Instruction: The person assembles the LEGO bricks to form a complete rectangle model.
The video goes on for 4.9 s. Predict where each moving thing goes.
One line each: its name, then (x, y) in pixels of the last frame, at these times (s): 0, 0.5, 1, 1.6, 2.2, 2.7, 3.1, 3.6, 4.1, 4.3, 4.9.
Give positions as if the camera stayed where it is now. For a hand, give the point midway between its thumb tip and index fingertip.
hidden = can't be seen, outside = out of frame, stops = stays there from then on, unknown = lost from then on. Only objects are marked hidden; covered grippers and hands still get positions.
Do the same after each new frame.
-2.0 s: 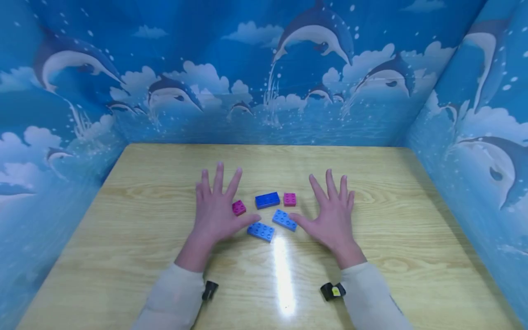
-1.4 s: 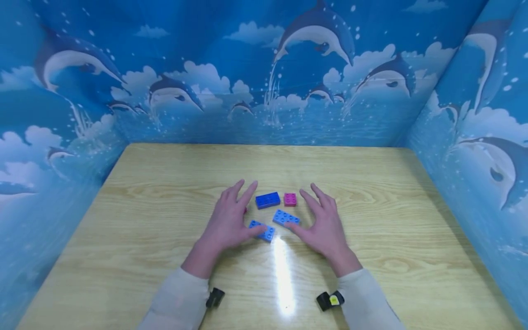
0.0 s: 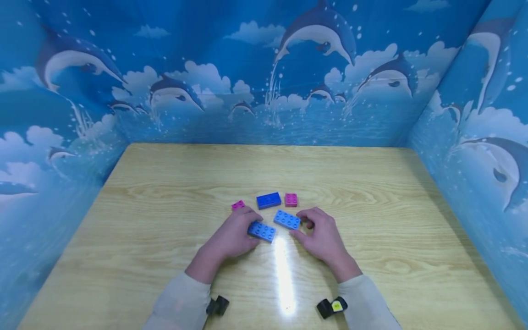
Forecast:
left hand: (261, 232) (259, 230) (258, 226) (260, 225) (260, 225) (260, 207) (259, 201) (261, 203) stops

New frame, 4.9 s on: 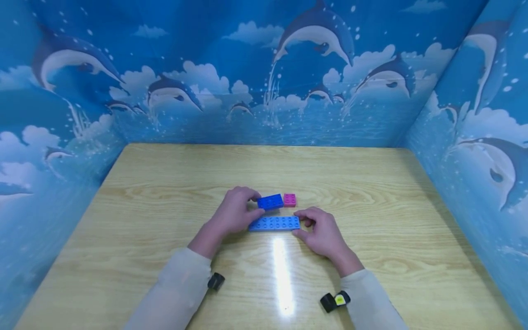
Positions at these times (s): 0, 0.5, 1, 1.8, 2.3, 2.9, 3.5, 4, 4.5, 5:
dark blue long LEGO brick: (271, 203) (272, 210) (273, 218) stops
left hand: (262, 205) (264, 212) (265, 218) (267, 220) (267, 220) (267, 221) (267, 222) (267, 222) (262, 223) (258, 225)
right hand: (293, 224) (293, 224) (293, 224) (293, 224) (284, 219) stops

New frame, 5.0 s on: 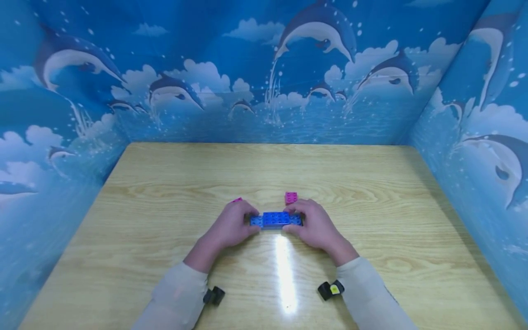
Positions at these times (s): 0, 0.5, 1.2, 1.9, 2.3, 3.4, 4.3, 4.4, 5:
pink square LEGO brick: (291, 197) (291, 197) (291, 197) (292, 198) (294, 197) (298, 211) (296, 214) stops
right hand: (283, 220) (288, 209) (292, 197) (291, 198) (293, 198) (297, 212) (295, 216) stops

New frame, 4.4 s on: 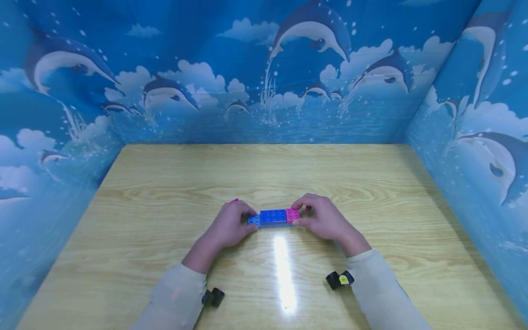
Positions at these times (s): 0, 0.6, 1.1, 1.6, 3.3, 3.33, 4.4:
pink square LEGO brick: (236, 200) (236, 200) (236, 200) (236, 200) (237, 207) (238, 207) (250, 217)
left hand: (257, 222) (257, 222) (257, 221) (250, 214) (237, 208) (237, 208) (249, 217)

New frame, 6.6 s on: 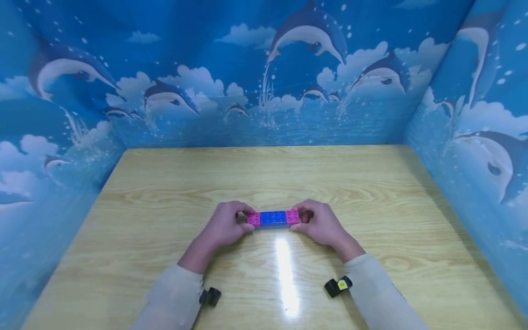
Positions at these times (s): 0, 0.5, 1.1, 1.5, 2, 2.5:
light blue long LEGO brick: (262, 227) (261, 226) (259, 223) (259, 219) (260, 217) (260, 214)
light blue long LEGO brick: (285, 226) (284, 225) (283, 222) (283, 218) (283, 217) (283, 213)
dark blue long LEGO brick: (273, 218) (272, 216) (272, 212) (272, 209) stops
pink square LEGO brick: (292, 217) (291, 214) (291, 211) (291, 208) (290, 208) (289, 204)
pink square LEGO brick: (253, 219) (253, 216) (253, 212) (253, 209) stops
left hand: (254, 221) (254, 215) (250, 214) (249, 211) stops
right hand: (291, 221) (290, 217) (292, 214) (291, 212) stops

